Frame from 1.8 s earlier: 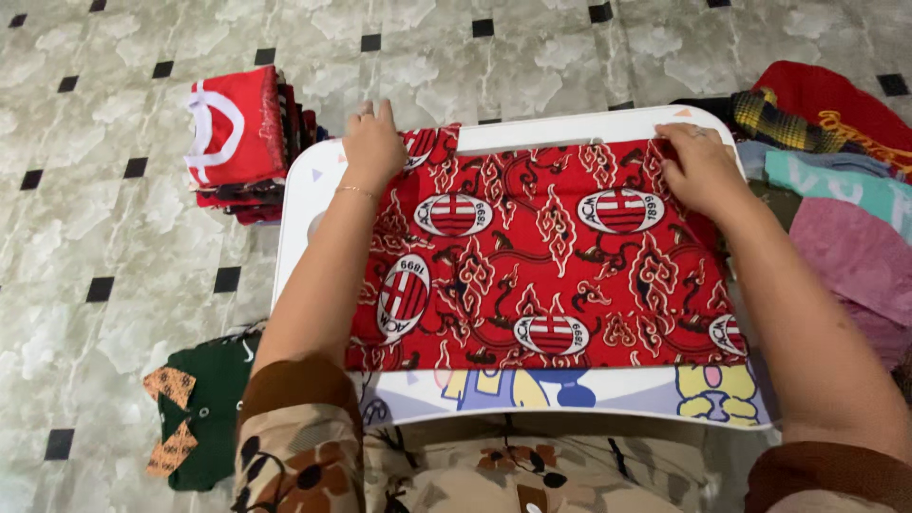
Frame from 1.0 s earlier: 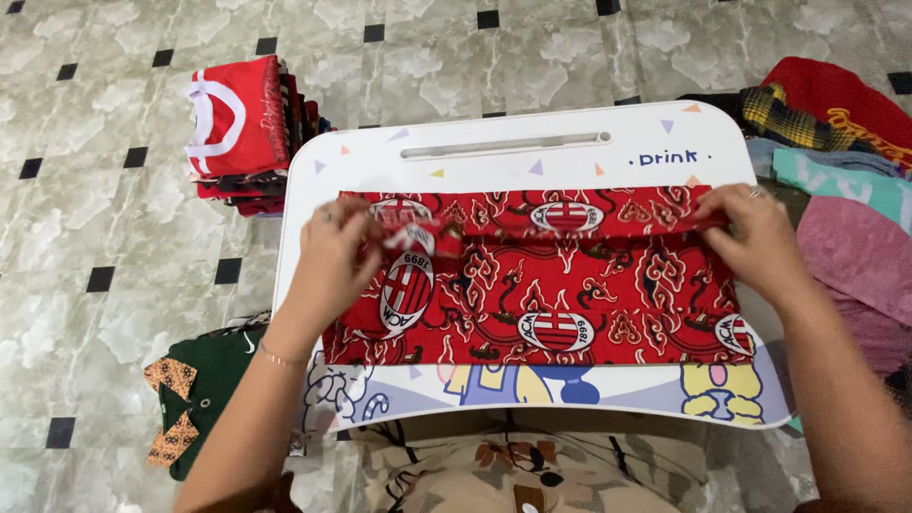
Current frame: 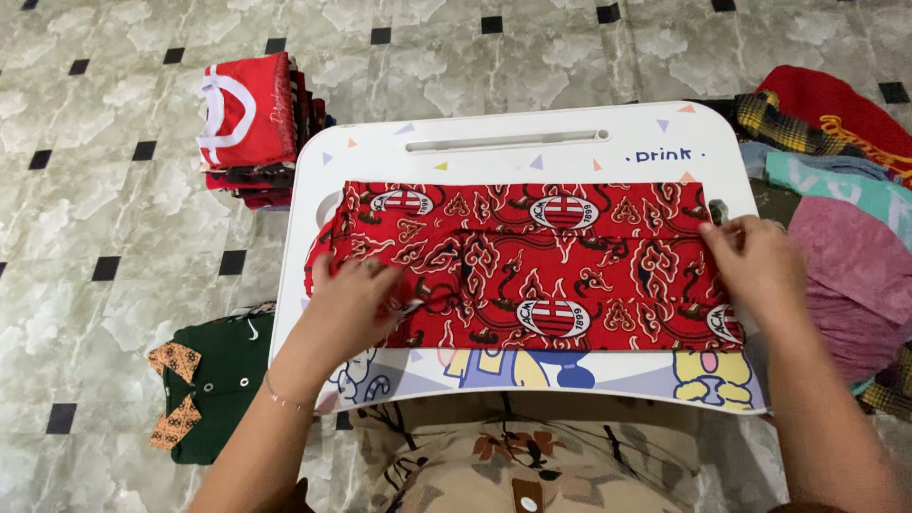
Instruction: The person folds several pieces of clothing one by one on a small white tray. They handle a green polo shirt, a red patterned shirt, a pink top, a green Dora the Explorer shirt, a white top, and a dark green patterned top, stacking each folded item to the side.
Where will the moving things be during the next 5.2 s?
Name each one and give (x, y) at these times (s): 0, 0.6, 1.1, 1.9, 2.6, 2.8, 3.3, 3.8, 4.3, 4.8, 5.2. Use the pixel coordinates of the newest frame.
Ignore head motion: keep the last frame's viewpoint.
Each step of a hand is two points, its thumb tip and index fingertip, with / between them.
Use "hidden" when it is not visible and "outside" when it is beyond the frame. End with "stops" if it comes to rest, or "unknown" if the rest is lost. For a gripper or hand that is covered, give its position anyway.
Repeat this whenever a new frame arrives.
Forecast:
red patterned shirt: (527, 266) (522, 267) (528, 268) (502, 266) (454, 264) (455, 265) (460, 266) (462, 261) (401, 248) (439, 251) (469, 265)
left hand: (397, 310)/(396, 275) (545, 331)/(545, 262) (576, 314)/(567, 238) (551, 286)/(543, 221) (494, 249)/(485, 201) (496, 253)/(482, 202) (554, 384)/(525, 311) (555, 377)/(508, 295) (438, 315)/(445, 304) (422, 306)/(426, 306) (445, 292)/(398, 247)
right hand: (706, 227)/(730, 228) (691, 239)/(717, 244) (691, 239)/(708, 238) (618, 204)/(630, 172) (530, 340)/(525, 282) (526, 352)/(522, 299) (553, 338)/(568, 277) (567, 273)/(582, 254) (377, 254)/(406, 192) (480, 211)/(479, 166) (520, 283)/(529, 234)

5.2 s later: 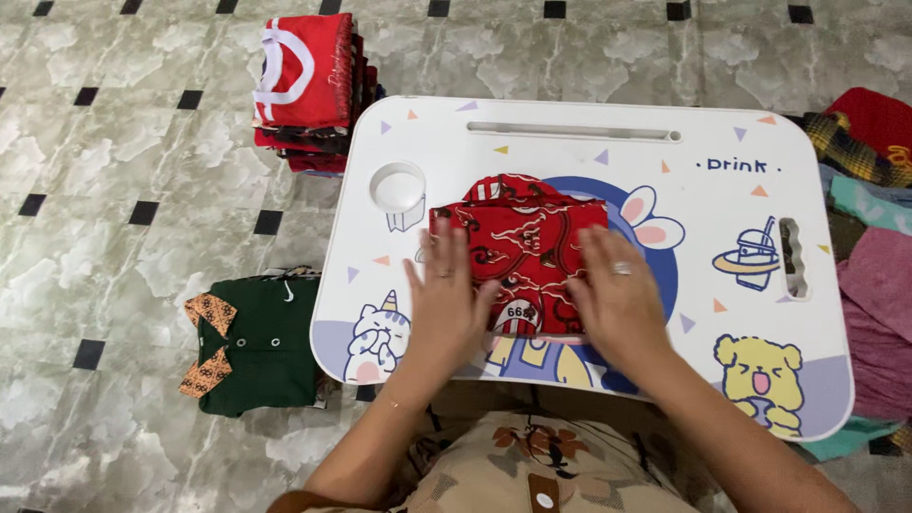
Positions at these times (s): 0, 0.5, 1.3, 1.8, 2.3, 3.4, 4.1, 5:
red patterned shirt: (519, 256) (526, 262) (733, 211) (540, 275) (534, 271) (533, 271) (543, 271) (544, 277)
left hand: (491, 281)/(448, 230) (514, 295)/(460, 251) (535, 286)/(539, 260) (464, 291)/(433, 260) (509, 308)/(474, 265) (525, 293)/(524, 280) (532, 260)/(532, 245) (468, 269)/(428, 267)
right hand: (568, 281)/(583, 231) (584, 287)/(629, 263) (756, 222)/(808, 191) (525, 330)/(528, 282) (556, 300)/(575, 249) (573, 286)/(569, 273) (557, 287)/(561, 271) (606, 313)/(644, 278)

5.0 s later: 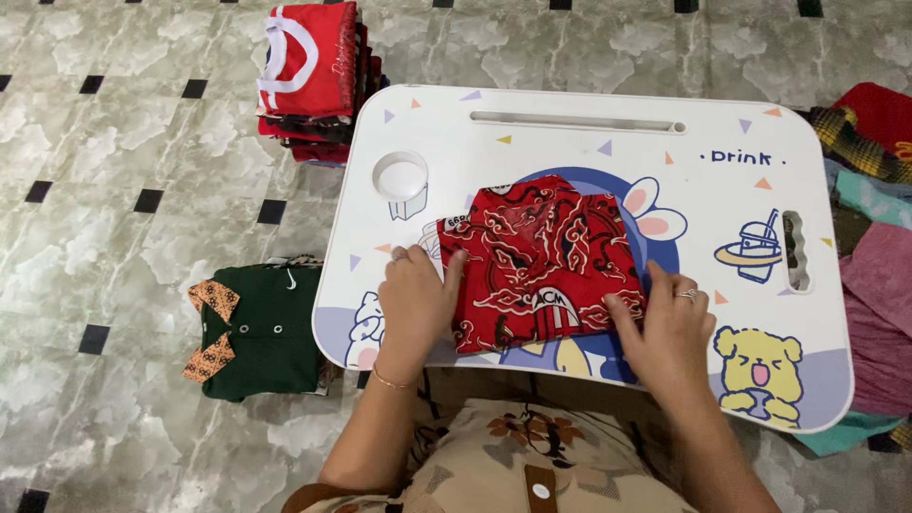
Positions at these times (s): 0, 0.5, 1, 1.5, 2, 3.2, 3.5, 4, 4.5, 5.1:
red patterned shirt: (542, 265) (535, 270) (439, 285) (215, 306) (269, 309) (311, 218) (300, 225) (282, 221) stops
pink garment: (879, 313) (879, 313) (879, 313) (879, 313) (879, 313) (879, 313) (879, 313) (879, 313) (888, 313) outside
left hand: (466, 257)/(426, 255) (466, 275)/(439, 256) (386, 300)/(374, 278) (216, 367)/(196, 356) (251, 358)/(240, 364) (306, 253)/(328, 248) (273, 252)/(249, 280) (580, 223)/(554, 155) (609, 217)/(587, 158) (654, 245)/(643, 169)
right hand: (604, 302)/(643, 266) (606, 306)/(638, 279) (520, 286)/(524, 241) (293, 245)/(267, 204) (373, 214)/(358, 175) (440, 233)/(441, 189) (480, 232)/(484, 186) (738, 271)/(744, 253) (802, 288)/(816, 277) outside

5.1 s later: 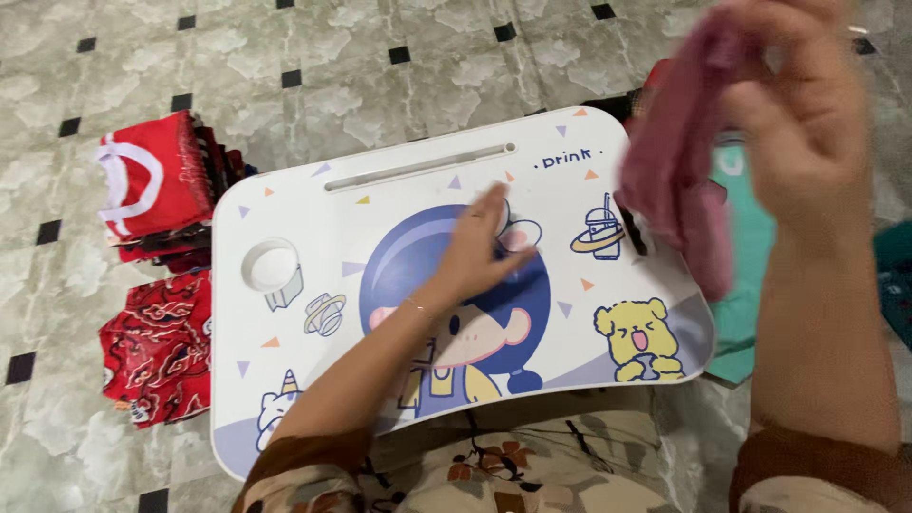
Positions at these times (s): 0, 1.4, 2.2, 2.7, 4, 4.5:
pink garment: (681, 157) (406, 41) (439, 293) (406, 262) (463, 154) (462, 267)
left hand: (534, 252)/(504, 188) (309, 33)/outside (351, 419)/(364, 387) (314, 351)/(311, 354) (323, 226)/(309, 205) (349, 349)/(342, 327)
right hand: (730, 99)/(726, 36) outside (671, 290)/(656, 284) (431, 131)/(432, 129) (633, 142)/(635, 133) (580, 308)/(596, 288)

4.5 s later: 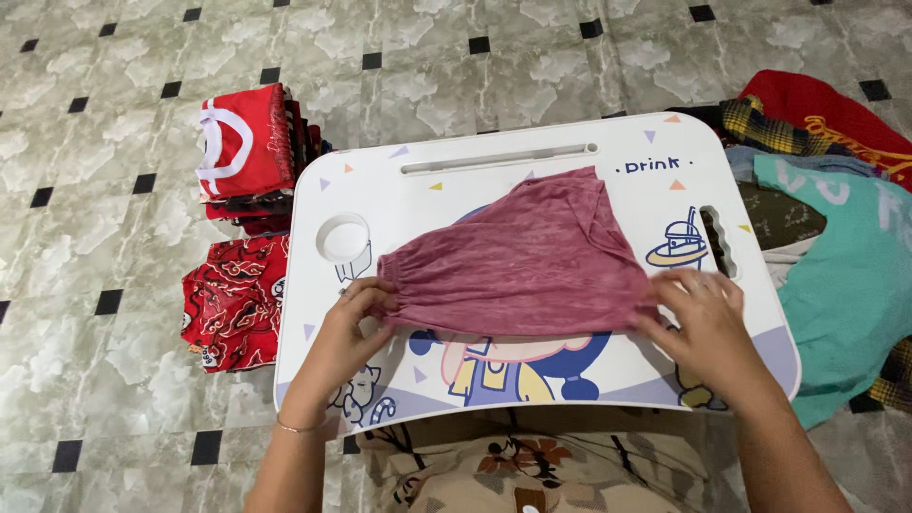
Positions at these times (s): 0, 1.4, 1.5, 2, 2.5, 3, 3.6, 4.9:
pink garment: (520, 264) (497, 273) (496, 273) (553, 259) (560, 263) (453, 267) (421, 289) (282, 284)
left hand: (395, 330)/(391, 308) (382, 287)/(348, 259) (384, 283)/(351, 252) (565, 262)/(548, 194) (510, 226)/(500, 200) (400, 291)/(374, 298) (421, 289)/(382, 249) (279, 303)/(286, 285)
right hand: (630, 320)/(649, 301) (524, 256)/(535, 200) (509, 279)/(516, 218) (619, 225)/(576, 227) (622, 285)/(651, 244) (564, 320)/(572, 290) (485, 285)/(500, 233) (381, 229)/(366, 205)

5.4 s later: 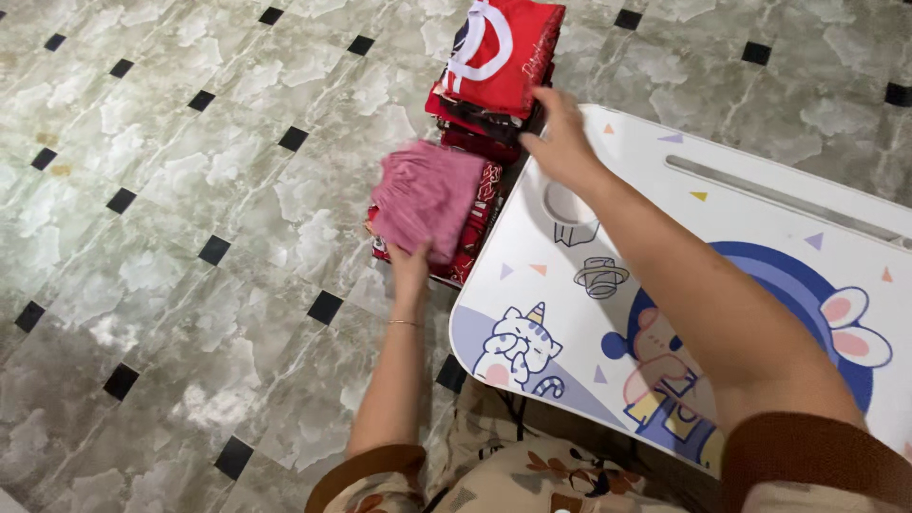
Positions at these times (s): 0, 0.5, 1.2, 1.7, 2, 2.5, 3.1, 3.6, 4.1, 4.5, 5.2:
pink garment: (428, 197) (441, 211) (424, 217) (435, 216) (438, 221) (477, 246) stops
turquoise cartoon shirt: outside outside outside outside outside outside outside outside outside outside (883, 244)
left hand: (431, 233)/(395, 221) (445, 257)/(407, 238) (489, 193)/(474, 188) (484, 195)/(471, 175) (480, 214)/(469, 178) (658, 205)/(660, 143) (729, 279)/(734, 221) (725, 280)/(728, 225) (791, 352)/(797, 243) (683, 171)/(722, 136) (599, 108)/(628, 59)
right hand: (524, 135)/(534, 86) (661, 174)/(686, 136) (742, 287)/(770, 254) (739, 289)/(767, 259) (746, 295)/(777, 264) (911, 389)/outside outside outside outside (901, 366)/outside outside

